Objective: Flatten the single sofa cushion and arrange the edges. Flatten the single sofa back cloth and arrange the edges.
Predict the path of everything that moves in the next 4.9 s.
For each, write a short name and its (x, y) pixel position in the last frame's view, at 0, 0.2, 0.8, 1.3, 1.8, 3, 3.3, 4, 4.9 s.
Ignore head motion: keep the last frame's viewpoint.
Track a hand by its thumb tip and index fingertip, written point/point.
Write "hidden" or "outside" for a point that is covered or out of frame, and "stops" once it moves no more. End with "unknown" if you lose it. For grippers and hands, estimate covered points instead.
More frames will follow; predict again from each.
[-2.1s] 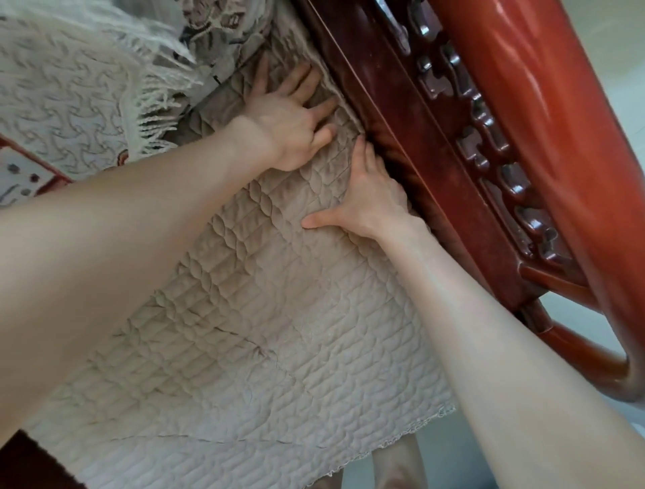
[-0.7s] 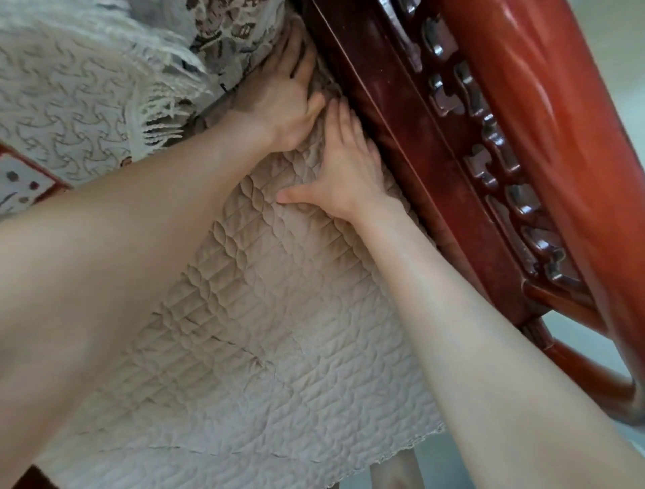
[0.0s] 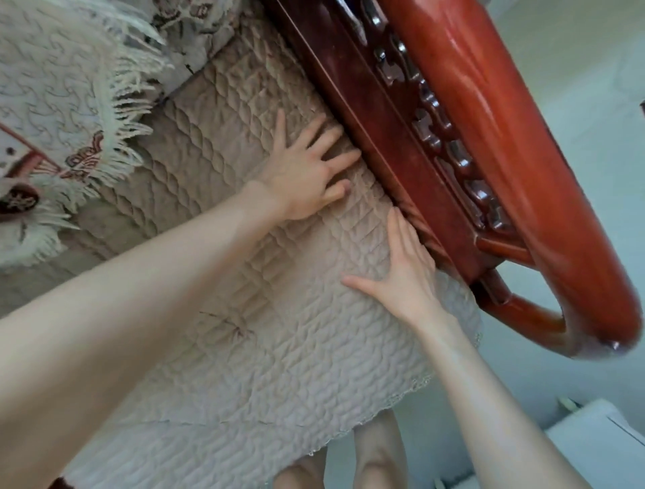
beige quilted seat cover: (227, 297) (227, 294) (223, 281) (223, 291) (212, 298) (215, 311) (217, 312) (209, 314) (237, 332)
left hand: (348, 179)/(355, 147) (361, 178)/(360, 152) (408, 262)/(410, 219) (413, 295)/(422, 246) (303, 299)/(283, 256) (81, 269)/(29, 249) (85, 253)/(60, 232) (189, 395)/(157, 363) outside
right hand: (338, 275)/(395, 203) (336, 269)/(390, 199) (382, 315)/(431, 259) (399, 326)/(441, 268) (342, 324)/(366, 251) (133, 264)/(90, 203) (108, 257)/(91, 197) (216, 371)/(200, 314) outside

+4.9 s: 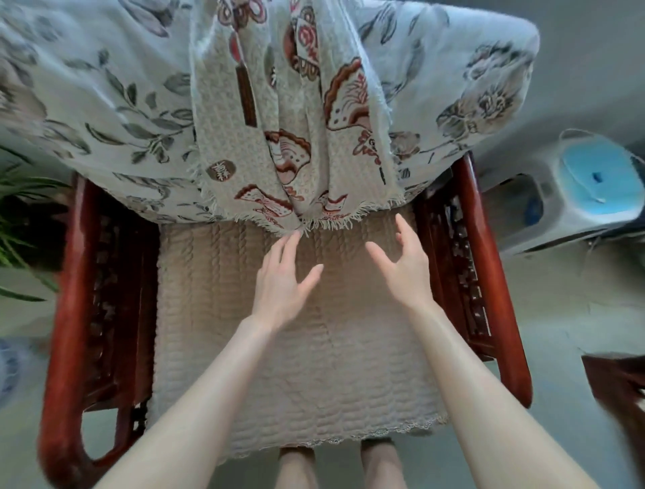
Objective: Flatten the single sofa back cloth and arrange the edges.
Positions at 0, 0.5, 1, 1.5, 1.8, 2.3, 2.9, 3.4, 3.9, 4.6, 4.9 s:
fringed cloth with red fan pattern: (292, 116) (292, 85) (315, 91) (322, 88) (321, 86) (357, 96) (375, 108) (364, 106) (365, 101) (309, 95) (311, 92)
left hand: (318, 262)/(294, 228) (356, 180)/(323, 152) (391, 72)/(345, 83) (398, 107)/(391, 118) (406, 106)/(383, 115) (427, 39)/outside (441, 66)/(416, 21) (433, 66)/(413, 2) (303, 57)/(265, 10) (212, 9)/(204, 14) outside
right hand: (368, 244)/(396, 214) (367, 115)/(381, 100) (432, 154)/(443, 156) (400, 6)/(405, 29) outside/(411, 17) (537, 47)/(531, 60) (549, 18)/(565, 34) (530, 14)/(526, 27) (400, 46)/(417, 18) outside outside

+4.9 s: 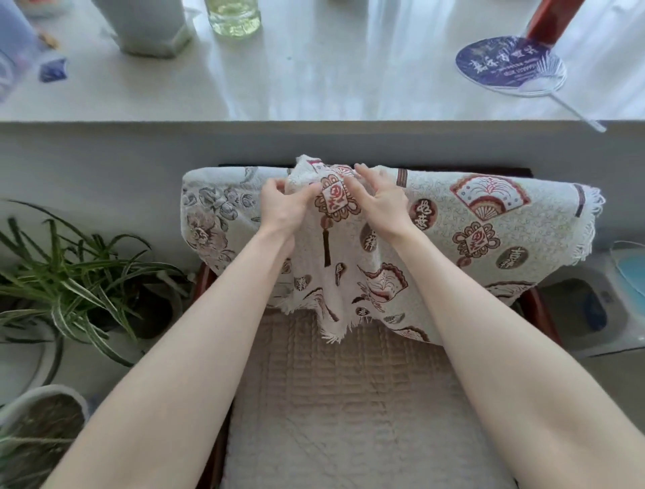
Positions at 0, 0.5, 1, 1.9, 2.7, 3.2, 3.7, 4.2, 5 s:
fringed cloth with red fan pattern: (413, 242) (397, 236) (385, 239) (365, 243) (367, 244) (383, 239) (397, 236) (405, 235) (377, 230)
left hand: (322, 184)/(298, 183) (295, 181)/(291, 187) (238, 184)/(222, 182) (235, 158)/(223, 175) (230, 185)/(214, 189) (371, 228)/(347, 198) (411, 216)/(401, 186) (422, 205)/(405, 171) (376, 334)/(369, 307)
right hand: (349, 175)/(355, 162) (317, 176)/(323, 163) (288, 176)/(298, 165) (265, 195)/(278, 164) (392, 210)/(419, 178) (517, 217)/(553, 194) (561, 181)/(558, 175) (509, 183)/(508, 168) (412, 331)/(413, 303)

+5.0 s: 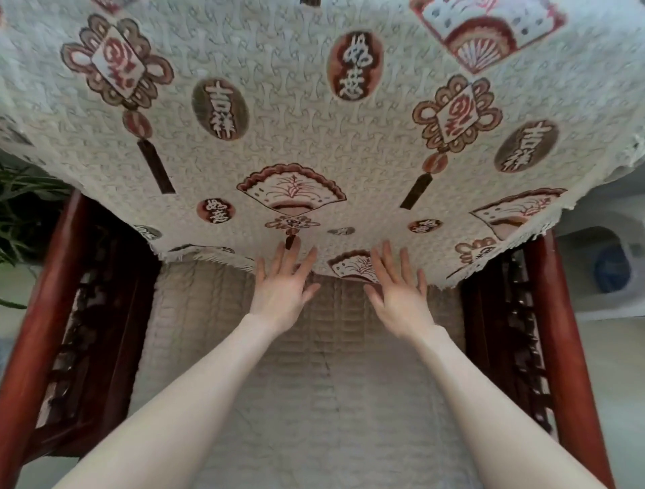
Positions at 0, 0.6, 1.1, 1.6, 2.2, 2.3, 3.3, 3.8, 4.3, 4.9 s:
fringed cloth with red fan pattern: (328, 131) (332, 179) (342, 185) (348, 189) (349, 191) (350, 188) (350, 190) (351, 192) (350, 193) (341, 194)
left hand: (316, 283)/(312, 246) (329, 276)/(325, 249) (357, 281)/(356, 262) (370, 277)/(371, 254) (375, 269)/(375, 247) (375, 274)/(375, 251) (388, 266)/(389, 246) (397, 266)/(395, 245) (375, 267)/(371, 244) (352, 263)/(347, 242)
right hand: (367, 282)/(374, 244) (362, 287)/(369, 264) (376, 269)/(388, 249) (392, 265)/(404, 244) (389, 273)/(397, 253) (387, 263)/(394, 246) (400, 263)/(406, 249) (410, 263)/(416, 249) (397, 255)/(404, 248) (357, 256)/(364, 246)

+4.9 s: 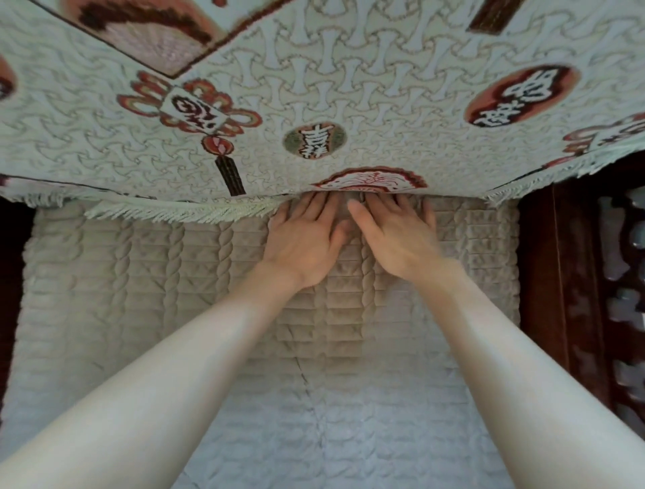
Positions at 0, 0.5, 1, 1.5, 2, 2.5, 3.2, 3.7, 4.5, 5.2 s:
fringed cloth with red fan pattern: (322, 91) (293, 93) (275, 90) (260, 91) (244, 99) (234, 87) (216, 86) (206, 86) (189, 85) (209, 93)
left hand: (343, 217)/(335, 182) (284, 224)/(280, 189) (257, 215)/(256, 182) (232, 215)/(231, 182) (207, 224)/(203, 188) (183, 211)/(180, 177) (130, 209)/(137, 189) (112, 211)/(110, 181) (103, 221)/(107, 187) (123, 199)/(127, 180)
right hand: (351, 205)/(363, 188) (306, 202)/(320, 184) (263, 215)/(281, 191) (233, 200)/(253, 183) (211, 190)/(233, 177) (182, 212)/(211, 185) (152, 190)/(185, 174) (140, 198)/(176, 175) (115, 218)/(153, 190) (144, 211)/(175, 184)

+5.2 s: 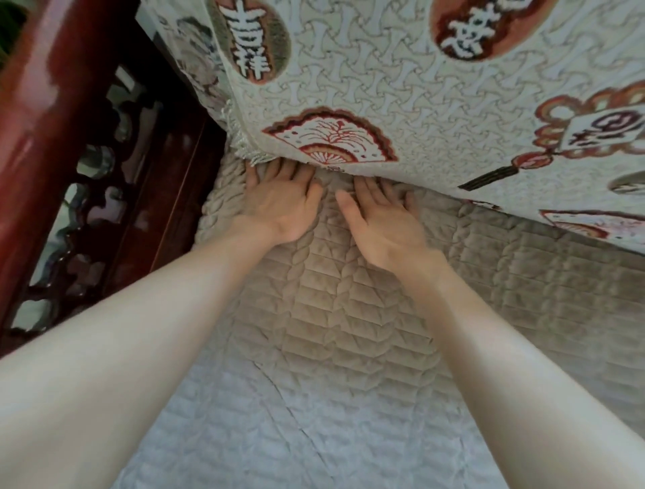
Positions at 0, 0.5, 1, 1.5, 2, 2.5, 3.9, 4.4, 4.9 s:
fringed cloth with red fan pattern: (459, 96) (463, 110) (468, 102) (470, 100) (470, 100) (471, 90) (508, 109) (510, 118) (481, 120)
left hand: (314, 178)/(309, 157) (334, 207)/(324, 174) (352, 199)/(342, 169) (387, 214)/(368, 181) (373, 211)/(365, 171) (316, 187)/(301, 152) (407, 221)/(400, 181) (436, 230)/(426, 188) (371, 196)/(354, 163)
right hand: (343, 196)/(359, 173) (339, 187)/(359, 166) (377, 182)/(381, 168) (401, 195)/(414, 180) (418, 202)/(429, 183) (361, 211)/(378, 179) (483, 221)/(487, 202) (463, 241)/(474, 206) (402, 217)/(419, 184)

